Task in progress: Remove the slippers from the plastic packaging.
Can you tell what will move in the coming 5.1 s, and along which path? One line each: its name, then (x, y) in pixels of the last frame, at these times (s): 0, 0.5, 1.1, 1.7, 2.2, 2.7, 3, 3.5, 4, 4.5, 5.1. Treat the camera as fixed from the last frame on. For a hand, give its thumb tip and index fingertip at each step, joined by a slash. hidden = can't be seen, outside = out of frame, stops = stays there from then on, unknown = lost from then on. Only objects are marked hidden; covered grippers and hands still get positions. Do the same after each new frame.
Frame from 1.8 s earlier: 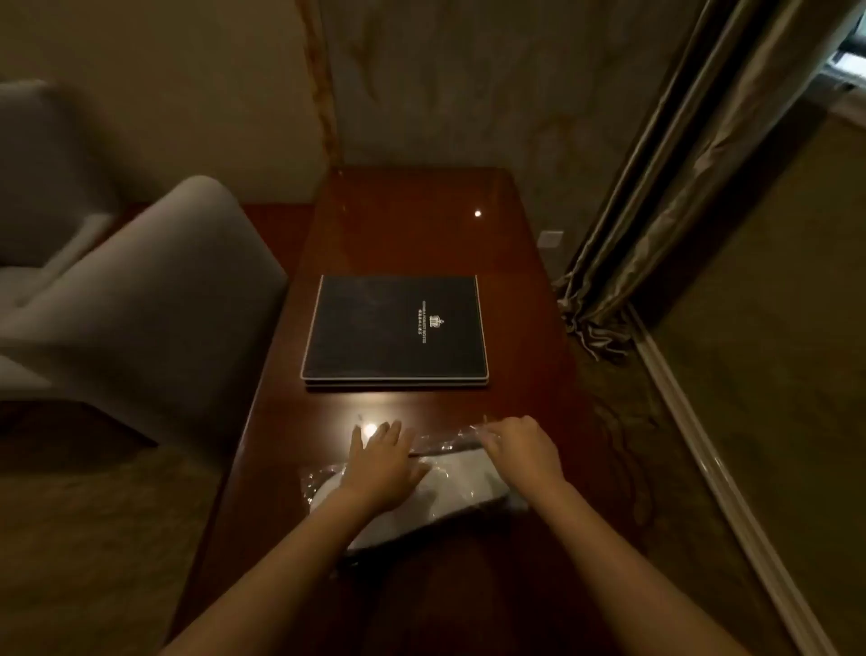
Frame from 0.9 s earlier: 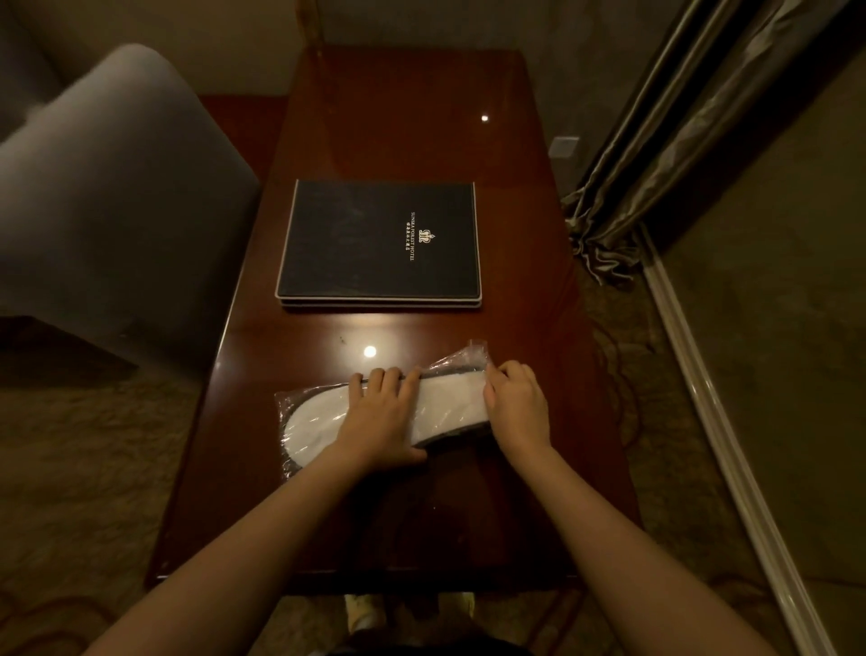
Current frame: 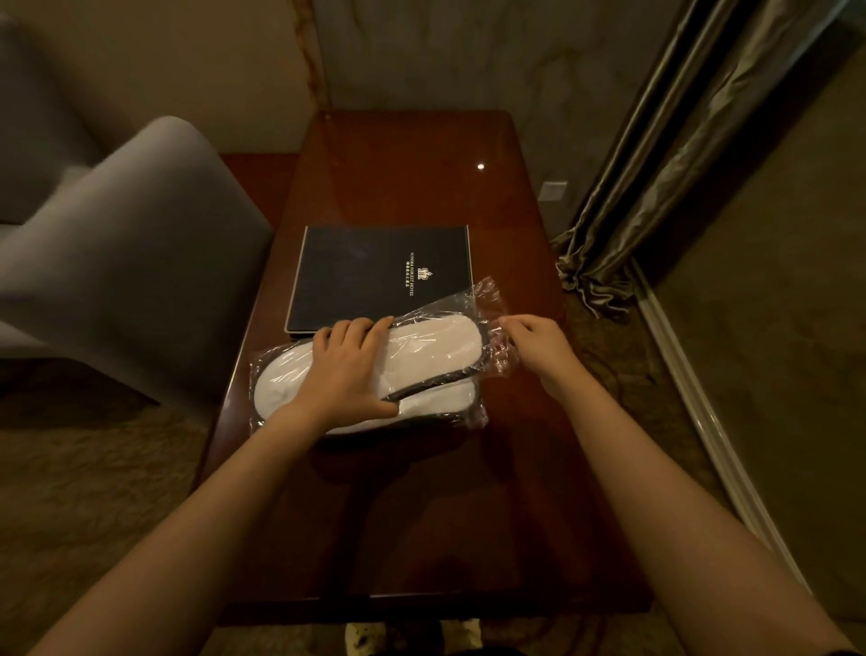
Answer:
white slipper with dark trim: (379, 365) (366, 371) (374, 349) (426, 318) (480, 234) (450, 209) (422, 258) (413, 271) stops
stacked pair of white slippers: (426, 403) (426, 403) (426, 403) (426, 403) (426, 403) (426, 403) (426, 403) (426, 403) (376, 383) (357, 366) (351, 351)
clear plastic slipper bag: (379, 361) (369, 367) (353, 353) (363, 325) (377, 266) (390, 270) (380, 281) (360, 294) stops
clear plastic slipper bag: (430, 410) (430, 410) (430, 410) (430, 410) (430, 410) (430, 410) (430, 410) (430, 410) (376, 383) (360, 367) (357, 351)
left hand: (404, 406)/(389, 318) (392, 410)/(375, 323) (376, 405)/(361, 307) (380, 381)/(379, 287) (380, 300)/(374, 239) (409, 308)/(378, 245) (406, 312)/(366, 258) (415, 445)/(409, 360) (409, 446)/(404, 365) (414, 418)/(396, 327) (386, 399)/(375, 302)
right hand: (501, 320)/(490, 325) (520, 341)/(509, 338) (452, 309)/(448, 304) (452, 306)/(455, 305) (521, 248)/(526, 248) (486, 247)/(490, 249) (458, 289)/(460, 291) (454, 298)/(472, 292) (450, 379)/(465, 368) (469, 339)/(466, 332) (483, 327)/(477, 335)

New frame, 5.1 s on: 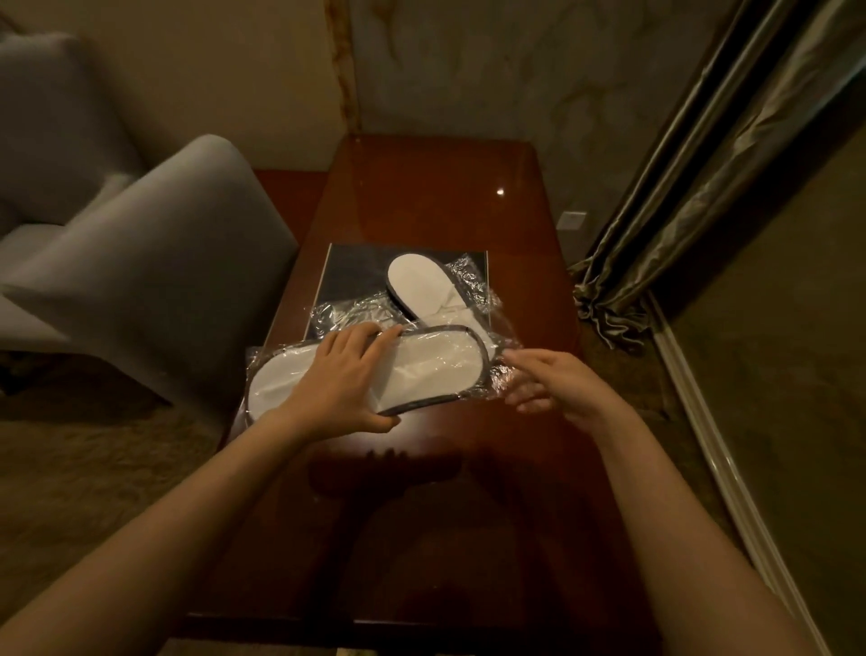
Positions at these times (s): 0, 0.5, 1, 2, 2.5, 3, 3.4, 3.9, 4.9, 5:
white slipper with dark trim: (438, 300) (438, 300) (438, 300) (438, 300) (438, 300) (438, 300) (451, 297) (441, 283) (88, 319) outside
stacked pair of white slippers: (376, 375) (367, 379) (374, 377) (461, 368) (540, 310) (500, 273) (496, 282) (473, 294) (238, 259) (152, 295)
clear plastic slipper bag: (379, 373) (372, 378) (372, 374) (382, 372) (364, 397) (380, 425) stops
left hand: (400, 420)/(396, 324) (391, 423)/(388, 326) (395, 427)/(391, 324) (395, 426)/(400, 323) (395, 423)/(387, 344) (417, 347)/(402, 324) (439, 322)/(423, 321) (445, 316)/(434, 315) (106, 325)/(79, 333) outside
right hand: (500, 355)/(494, 363) (523, 341)/(526, 326) (457, 343)/(455, 325) (487, 345)/(488, 348) (584, 295)/(589, 304) (535, 290)/(537, 292) (523, 304)/(518, 306) (499, 307)/(498, 310) (280, 277)/(277, 271) (196, 311)/(195, 302)

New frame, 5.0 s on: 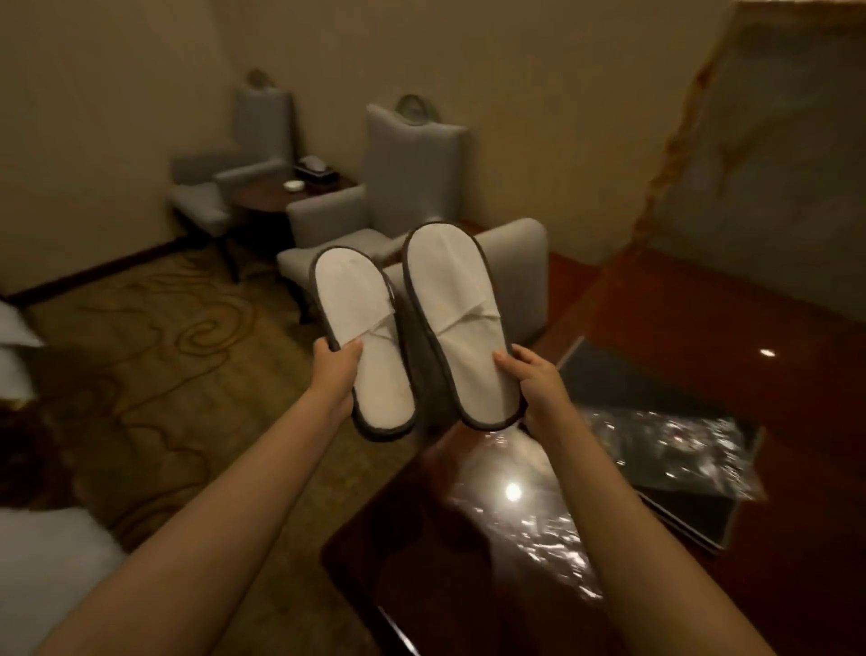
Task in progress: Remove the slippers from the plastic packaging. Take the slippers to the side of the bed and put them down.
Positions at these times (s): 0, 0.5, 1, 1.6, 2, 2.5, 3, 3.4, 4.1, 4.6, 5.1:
white slipper with dark trim: (365, 338) (61, 373) (25, 367) (28, 298) outside outside outside (71, 351) (124, 431) (126, 445) (102, 397)
stacked pair of white slippers: (461, 325) (199, 338) (141, 340) (100, 295) (66, 272) (1, 278) (0, 306) (75, 355) (114, 444) (112, 464) (74, 411)
left hand: (361, 338)/(341, 336) (90, 385)/(78, 389) (50, 386)/(45, 395) (45, 325)/(41, 334) (14, 306)/(9, 318) outside (5, 332)/(5, 352) (88, 372)/(91, 387) (136, 446)/(139, 459) (138, 460)/(138, 472) (113, 419)/(116, 435)
right hand: (491, 354)/(495, 348) (219, 357)/(232, 356) (161, 346)/(162, 348) (120, 297)/(121, 300) (85, 271)/(84, 273) (24, 270)/(29, 277) (20, 293)/(24, 300) (88, 341)/(92, 348) (120, 430)/(121, 434) (124, 448)/(121, 449) (88, 410)/(72, 420)

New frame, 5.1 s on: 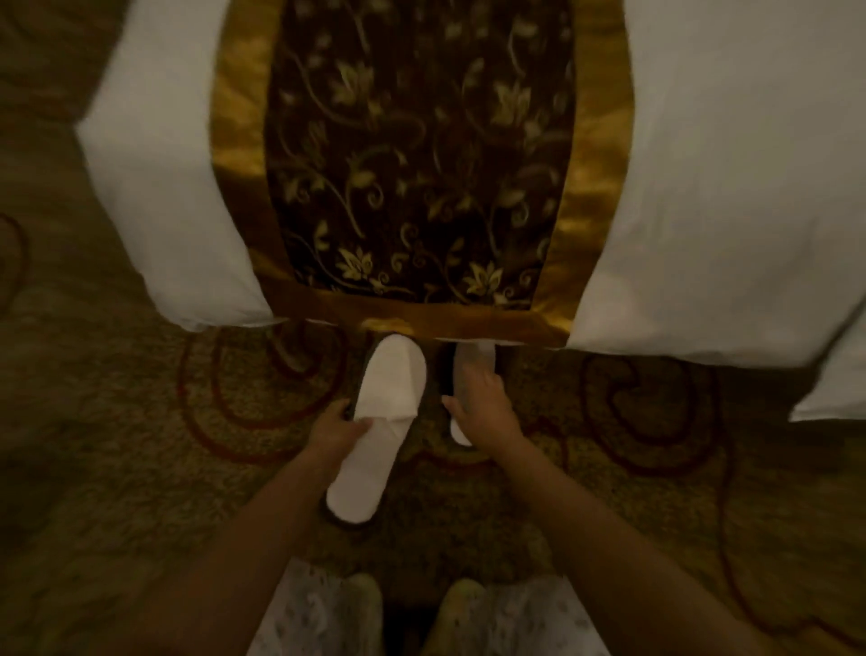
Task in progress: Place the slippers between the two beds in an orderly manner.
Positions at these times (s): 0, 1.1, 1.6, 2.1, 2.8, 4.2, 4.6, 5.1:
white slipper with dark trim: (379, 426) outside outside outside outside outside outside outside

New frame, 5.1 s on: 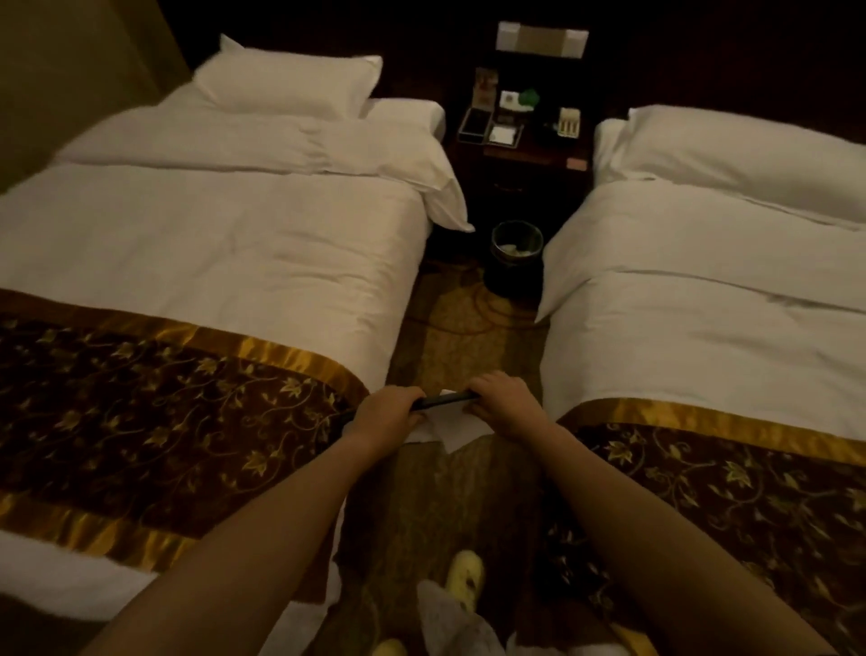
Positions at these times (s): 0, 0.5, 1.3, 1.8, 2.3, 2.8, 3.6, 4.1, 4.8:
white slipper with dark trim: (430, 413) (474, 386) (469, 439) (475, 421) (495, 405) stops
white slipper with dark trim: hidden hidden hidden (465, 434) (474, 442) (472, 438) (478, 453) (482, 468) (478, 470)
left hand: (424, 409)/(425, 405) (471, 378)/(470, 376) (471, 426)/(471, 424) (459, 415)/(467, 422) (459, 431)/(467, 434) (457, 430)/(464, 433) (449, 432)/(447, 423) (454, 451)/(451, 435) (471, 402)/(465, 386)
right hand: (466, 400)/(464, 391) (499, 379)/(500, 375) (481, 416)/(479, 403) (476, 421)/(484, 416) (502, 399)/(504, 393) (489, 415)/(495, 399) (501, 455)/(499, 452) (504, 468)/(522, 454) (518, 419)/(526, 415)

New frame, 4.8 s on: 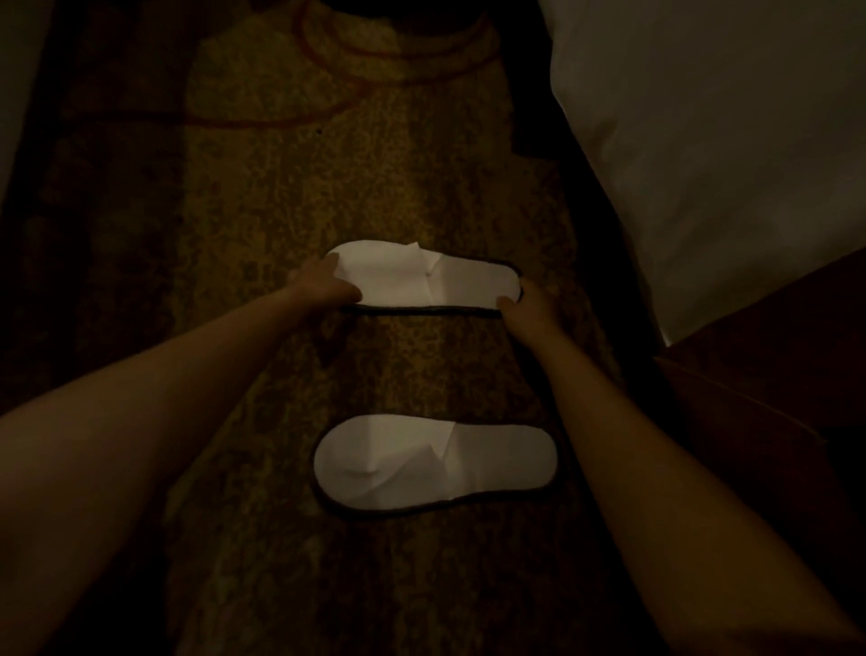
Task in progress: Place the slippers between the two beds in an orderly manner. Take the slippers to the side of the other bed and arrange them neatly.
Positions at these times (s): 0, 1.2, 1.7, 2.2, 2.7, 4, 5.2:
white slipper with dark trim: (433, 463) (446, 444) (446, 447) (485, 462) (485, 462) hidden hidden
left hand: (360, 290)/(332, 253) (368, 438)/(336, 400) (346, 428)/(324, 405) unknown
right hand: (501, 293)/(513, 278) (522, 373)/(556, 361) (538, 375)/(567, 356) unknown

